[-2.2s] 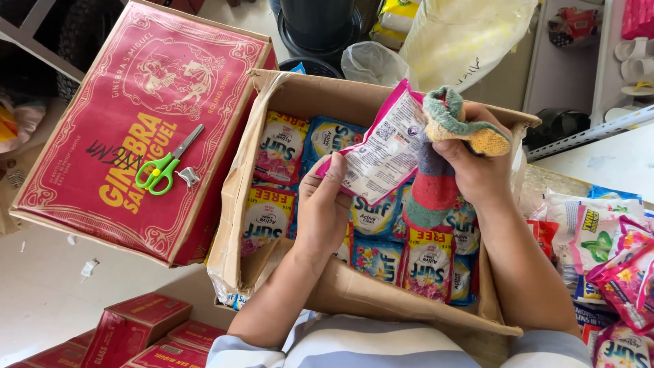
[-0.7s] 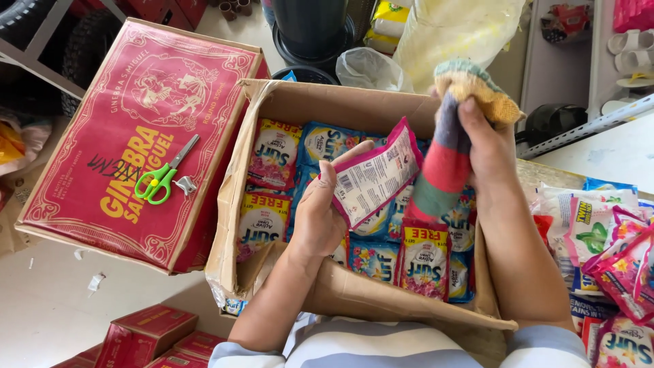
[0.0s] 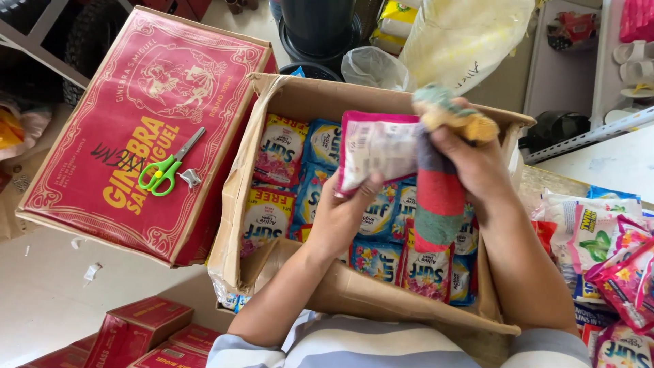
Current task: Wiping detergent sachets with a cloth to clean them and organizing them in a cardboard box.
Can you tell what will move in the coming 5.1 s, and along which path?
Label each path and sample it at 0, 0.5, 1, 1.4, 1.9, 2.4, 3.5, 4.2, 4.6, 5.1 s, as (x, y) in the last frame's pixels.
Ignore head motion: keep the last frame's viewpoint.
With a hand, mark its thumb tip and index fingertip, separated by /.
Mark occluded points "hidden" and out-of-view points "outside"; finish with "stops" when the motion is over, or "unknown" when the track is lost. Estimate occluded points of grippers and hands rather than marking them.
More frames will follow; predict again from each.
striped knitted cloth: (443, 164) (432, 121) (454, 193) (561, 192) (536, 313) outside (417, 120) (486, 64) (342, 102) (327, 137)
pink Surf detergent sachet: (378, 150) (386, 162) (406, 154) (643, 147) (545, 252) (563, 247) stops
pink Surf sachet with yellow FREE strip: (426, 268) (426, 268) (426, 268) (426, 268) (426, 268) (426, 268) (426, 268) (367, 158) (305, 146) (315, 167)
left hand: (382, 178)/(382, 150) (379, 182)/(380, 159) (360, 192)/(371, 183) (415, 159)/(413, 163) (423, 157)/(459, 126) (420, 254)/(424, 219) (400, 207)/(411, 176) (378, 168)/(355, 159) (316, 153)/(295, 137) (330, 170)/(313, 137)
right hand: (424, 138)/(435, 117) (425, 106)/(448, 95) (440, 226)/(450, 117) (541, 198)/(578, 158) (546, 316)/(538, 292) outside (446, 125)/(419, 99) (505, 80)/(504, 49) (353, 97)/(352, 61) (299, 136)/(302, 92)

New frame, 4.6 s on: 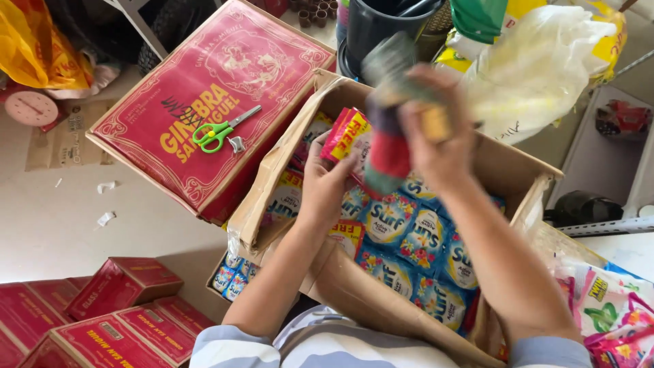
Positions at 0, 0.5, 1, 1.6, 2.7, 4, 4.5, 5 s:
striped knitted cloth: (399, 107) (374, 136) (406, 122) (392, 128) (402, 113) (373, 149) (353, 152) (380, 143)
pink Surf sachet with yellow FREE strip: (349, 143) (356, 160) (373, 146) (362, 138) (369, 146) (362, 176) (350, 190) (354, 172)
left hand: (356, 153)/(340, 136) (367, 169)/(360, 136) (378, 166)/(368, 162) (374, 161)/(354, 151) (358, 156)/(349, 159) (378, 171)/(385, 139) (345, 159)/(355, 146) (346, 155)/(344, 161)
right hand: (409, 105)/(417, 75) (351, 129)/(365, 92) (386, 102)/(406, 79) (372, 112)/(397, 85) (388, 101)/(406, 82) (354, 136)/(363, 114) (337, 155)/(348, 130) (363, 138)/(379, 110)

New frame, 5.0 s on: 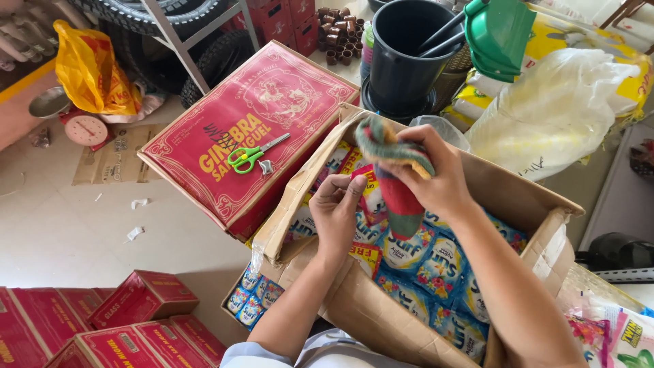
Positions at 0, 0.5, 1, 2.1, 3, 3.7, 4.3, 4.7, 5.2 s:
striped knitted cloth: (393, 169) (427, 165) (411, 180) (378, 196) (390, 192) (402, 205) (404, 192) (433, 168) (419, 174)
pink Surf sachet with yellow FREE strip: (369, 194) (386, 181) (374, 185) (369, 222) (372, 220) (389, 241) (390, 225) (388, 197) (386, 196)
left hand: (362, 179)/(361, 185) (410, 199)/(399, 187) (389, 192)/(389, 176) (366, 185)/(382, 190) (381, 202)/(388, 190) (401, 235)/(405, 207) (404, 211)/(414, 187) (386, 198)/(389, 174) (385, 197)/(393, 177)
right hand: (378, 164)/(393, 139) (400, 173)/(411, 156) (392, 195)/(393, 166) (370, 206)/(365, 177) (377, 193)/(373, 168) (401, 197)/(392, 185) (402, 188)/(400, 161) (410, 163)/(423, 142) (396, 162)/(404, 150)

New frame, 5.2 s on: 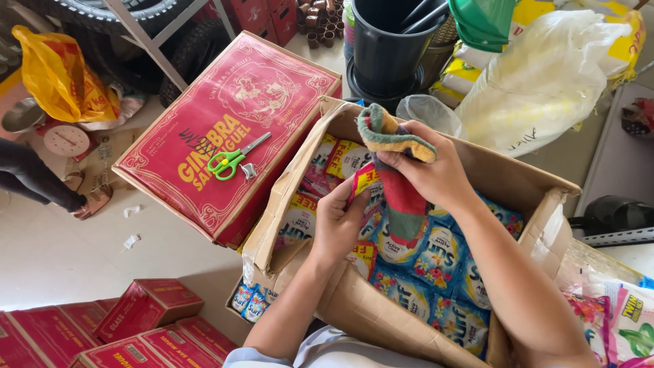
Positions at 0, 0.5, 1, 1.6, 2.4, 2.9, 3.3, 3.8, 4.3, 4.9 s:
striped knitted cloth: (399, 164) (388, 167) (385, 162) (376, 178) (358, 185) (384, 165) (383, 170) (376, 177) (373, 191) (383, 180)
pink Surf sachet with yellow FREE strip: (368, 189) (362, 188) (349, 186) (344, 184) (337, 194) (351, 182) (360, 189) (349, 192) (352, 192) (356, 192)
left hand: (367, 190)/(373, 169) (366, 184)/(364, 185) (335, 181)/(337, 179) (342, 184)/(344, 180) (338, 185)/(343, 170) (362, 191)/(347, 166) (372, 190)/(380, 173) (363, 187)/(372, 170) (369, 191)/(368, 169) (364, 187)/(379, 167)
right hand: (373, 153)/(381, 139) (382, 167)/(387, 143) (368, 152)/(380, 133) (354, 158)/(362, 136) (337, 191)/(345, 165) (369, 162)/(377, 141) (366, 167)/(372, 143) (351, 174)/(358, 152) (360, 190)/(360, 177) (364, 184)/(362, 165)

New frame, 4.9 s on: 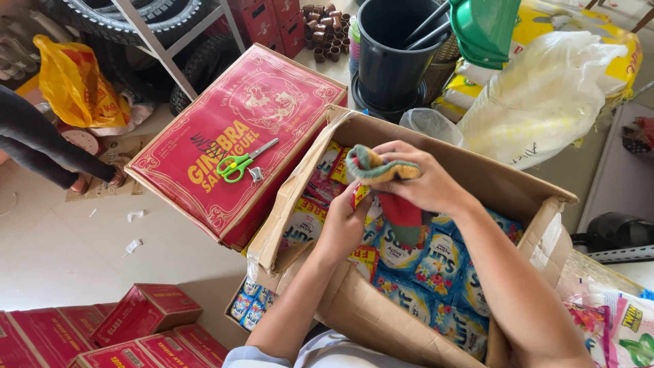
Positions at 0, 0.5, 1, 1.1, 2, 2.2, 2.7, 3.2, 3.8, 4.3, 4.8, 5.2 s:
striped knitted cloth: (388, 186) (387, 187) (407, 175) (395, 182) (395, 190) (397, 184) (421, 173) (407, 183) (396, 183) (372, 190) (395, 170) (388, 186)
pink Surf sachet with yellow FREE strip: (362, 197) (363, 201) (364, 188) (358, 194) (373, 205) (374, 201) (377, 193) (368, 192) (356, 189) (354, 207) (352, 189) (354, 201)
left hand: (370, 193)/(384, 174) (370, 197)/(387, 180) (366, 192)/(366, 161) (369, 194)/(369, 163) (381, 210)/(396, 184) (383, 207)/(401, 180) (369, 206)/(371, 171) (373, 198)/(373, 173) (348, 184)/(354, 177) (338, 184)/(356, 180) (317, 183)/(339, 172) (327, 182)/(346, 180)
right hand: (370, 190)/(368, 172) (368, 191)/(371, 173) (380, 173)/(383, 156) (373, 182)/(376, 162) (389, 187)/(376, 165) (383, 174)/(380, 154) (389, 171)/(394, 145) (380, 181)/(389, 154) (379, 177)/(383, 157) (351, 188)/(355, 166) (378, 167)/(386, 144) (365, 190)/(373, 175)

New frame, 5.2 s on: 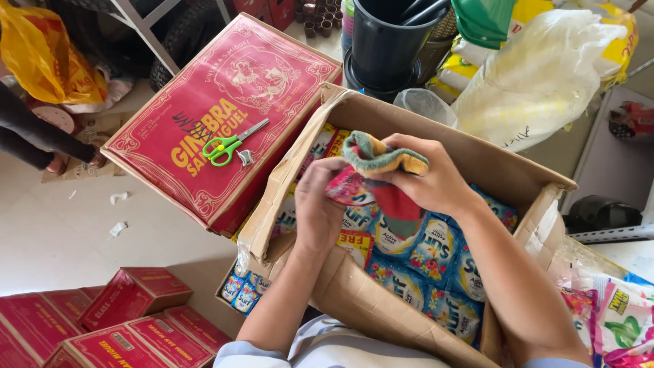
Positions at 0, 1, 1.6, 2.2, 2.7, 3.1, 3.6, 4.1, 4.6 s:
striped knitted cloth: (386, 172) (396, 161) (372, 170) (429, 145) (408, 177) (421, 179) (392, 163) (360, 213) (391, 207)
pink Surf sachet with yellow FREE strip: (349, 187) (352, 176) (340, 172) (348, 168) (345, 177) (356, 178) (356, 130) (342, 163) (349, 164)
left hand: (321, 167)/(340, 164) (360, 184)/(364, 185) (329, 171)/(344, 162) (312, 170)/(333, 158) (308, 172)/(335, 159) (311, 172)/(335, 160) (341, 166)/(341, 141) (301, 160)/(363, 162) (334, 169)/(335, 144)
right hand: (361, 175)/(370, 159) (376, 159)/(384, 136) (365, 169)/(362, 139) (409, 139)/(417, 112) (387, 163)/(384, 151) (409, 163)/(399, 150) (389, 169)/(391, 149) (363, 213)/(346, 194) (399, 209)/(366, 185)

